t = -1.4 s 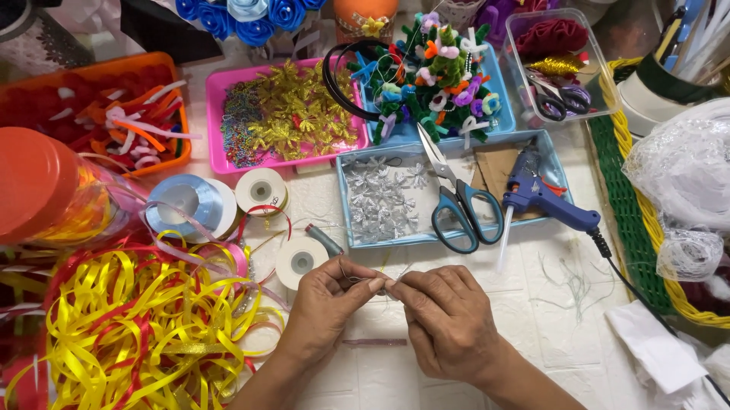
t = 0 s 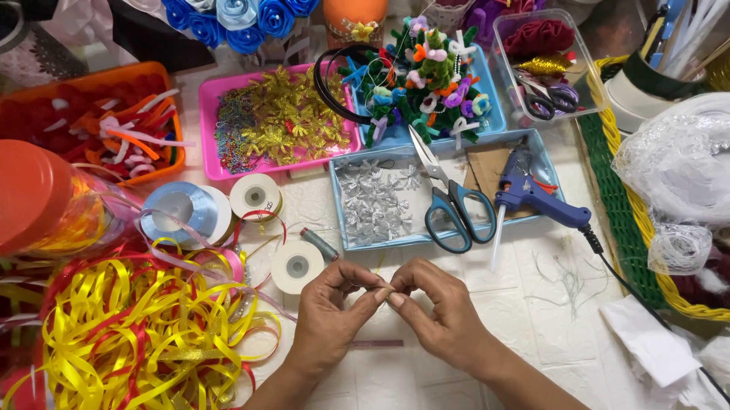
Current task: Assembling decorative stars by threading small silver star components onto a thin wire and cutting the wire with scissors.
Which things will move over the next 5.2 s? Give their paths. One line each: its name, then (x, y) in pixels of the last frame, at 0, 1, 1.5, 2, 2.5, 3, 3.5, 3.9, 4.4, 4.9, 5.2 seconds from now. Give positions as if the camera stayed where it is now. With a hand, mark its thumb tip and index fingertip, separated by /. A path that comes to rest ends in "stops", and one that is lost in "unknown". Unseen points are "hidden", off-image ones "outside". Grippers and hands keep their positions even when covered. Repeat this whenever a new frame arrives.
left hand: (386, 293)/(374, 284) (378, 291)/(360, 283) (378, 291)/(359, 282) (379, 291)/(361, 283) (380, 291)/(376, 291) (383, 290)/(370, 283) (379, 289)/(363, 276) (379, 291)/(365, 277) (381, 291)/(372, 276) (381, 290)/(384, 277) (375, 285)/(375, 273)
right hand: (392, 294)/(393, 296) (392, 288)/(396, 295) (391, 293)/(396, 294) (390, 293)/(396, 296) (392, 292)/(390, 293) (399, 288)/(399, 293) (411, 282)/(394, 276) (400, 286)/(399, 295) (394, 292)/(390, 295) (395, 289)/(394, 306) (392, 292)/(390, 310)

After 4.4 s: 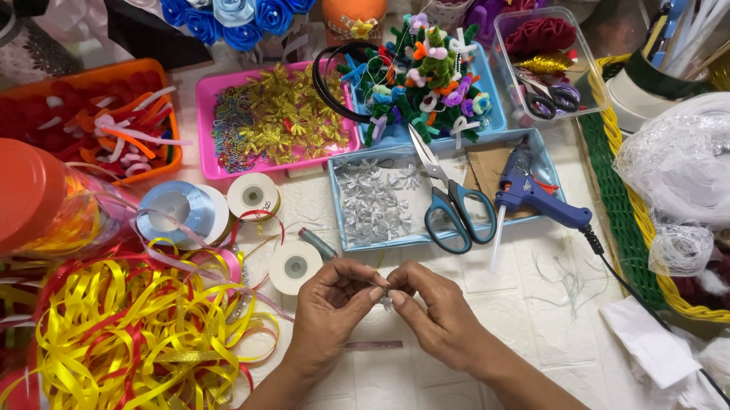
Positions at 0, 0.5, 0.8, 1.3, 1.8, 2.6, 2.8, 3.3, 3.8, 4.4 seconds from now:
small silver star: (386, 302) (384, 301) (379, 301) (371, 286) (368, 289) (364, 297) (362, 295) (362, 294) (374, 299) (378, 301)
left hand: (380, 292)/(371, 276) (380, 290)/(383, 278) (374, 285)/(374, 274) (358, 274)/(354, 267) (355, 271)/(353, 265) (364, 278)/(363, 267) (361, 277)/(361, 265) (361, 276)/(361, 265) (370, 280)/(370, 269) (377, 282)/(373, 272)
right hand: (393, 293)/(389, 295) (394, 290)/(393, 307) (391, 293)/(389, 311) (390, 299)/(390, 318) (391, 297)/(394, 312) (396, 295)/(398, 307) (393, 288)/(388, 301) (384, 293)/(379, 299) (399, 285)/(398, 299) (403, 271)/(406, 281)

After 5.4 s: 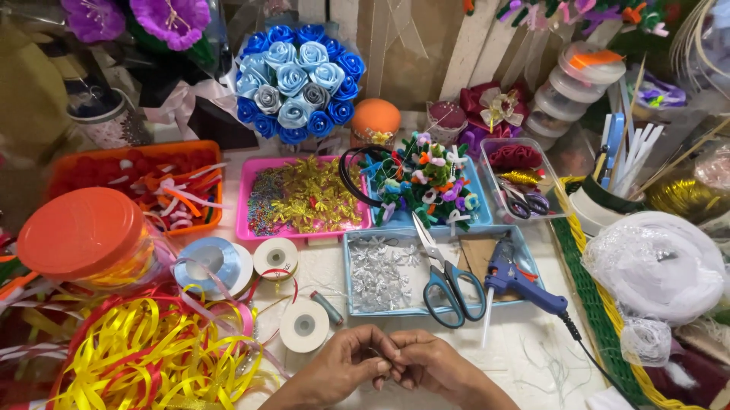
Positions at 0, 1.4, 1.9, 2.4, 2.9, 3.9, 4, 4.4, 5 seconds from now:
small silver star: hidden hidden hidden (394, 359) (396, 352) (391, 362) (391, 362) (395, 305) (391, 292)
thin wire: hidden (389, 355) (399, 342) (394, 350) (401, 340) (395, 331) (396, 327) (386, 297) (392, 289)
left hand: (391, 364)/(394, 359) (389, 362)/(397, 346) (384, 347)/(395, 337) (378, 353)/(383, 359) (382, 330)/(393, 341) (396, 347)/(394, 332) (400, 346)/(398, 334) (388, 306)/(383, 295) (388, 296)/(384, 288)
right hand: (392, 358)/(393, 363) (394, 353)/(398, 365) (415, 333)/(417, 346) (428, 329)/(432, 342) (432, 323)/(436, 337) (391, 325)/(392, 337) (393, 321)/(389, 329) (412, 290)/(394, 303) (399, 296)/(395, 306)

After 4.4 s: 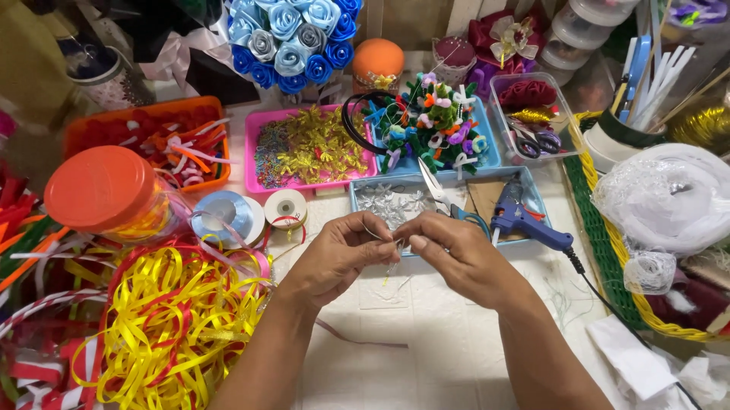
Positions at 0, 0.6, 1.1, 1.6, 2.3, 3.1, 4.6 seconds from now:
left hand: (393, 247)/(388, 237) (393, 238)/(389, 231) (399, 252)/(393, 238) (379, 242)/(380, 235) (390, 240)/(387, 246) stops
right hand: (413, 228)/(397, 242) (402, 235)/(398, 245) (391, 247)/(386, 230) (399, 236)/(393, 252) (401, 240)/(396, 243) (410, 234)/(403, 238) (400, 243)/(402, 252)

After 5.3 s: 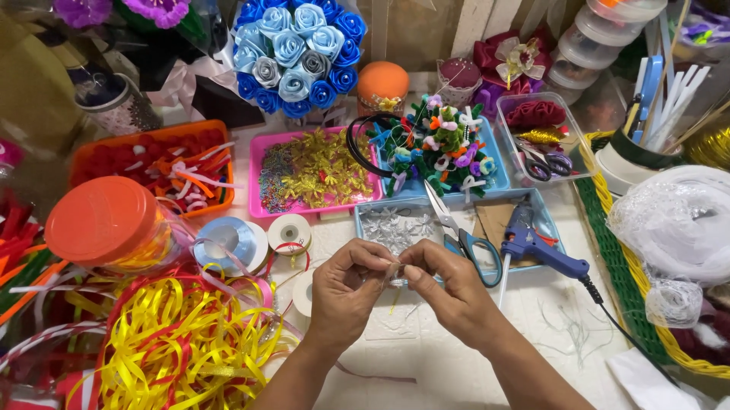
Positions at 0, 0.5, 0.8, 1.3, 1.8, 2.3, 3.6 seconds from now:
small silver star: (397, 274) (386, 271) (383, 267) (375, 265) hidden hidden (400, 273)
thin wire: (399, 266) (392, 265) (389, 265) (391, 263) (390, 263) (402, 272) (408, 282)
left hand: (394, 270)/(385, 271) (383, 262)/(369, 261) (376, 258)/(363, 257) (366, 254)/(357, 254) (345, 244)/(332, 244) (369, 255)/(382, 242) (399, 289)/(399, 279)
right hand: (408, 268)/(396, 271) (398, 271)/(401, 285) (398, 273)/(401, 289) (408, 264)/(407, 286) (410, 265)/(410, 286) (428, 270)/(433, 286) (426, 278)/(401, 255)

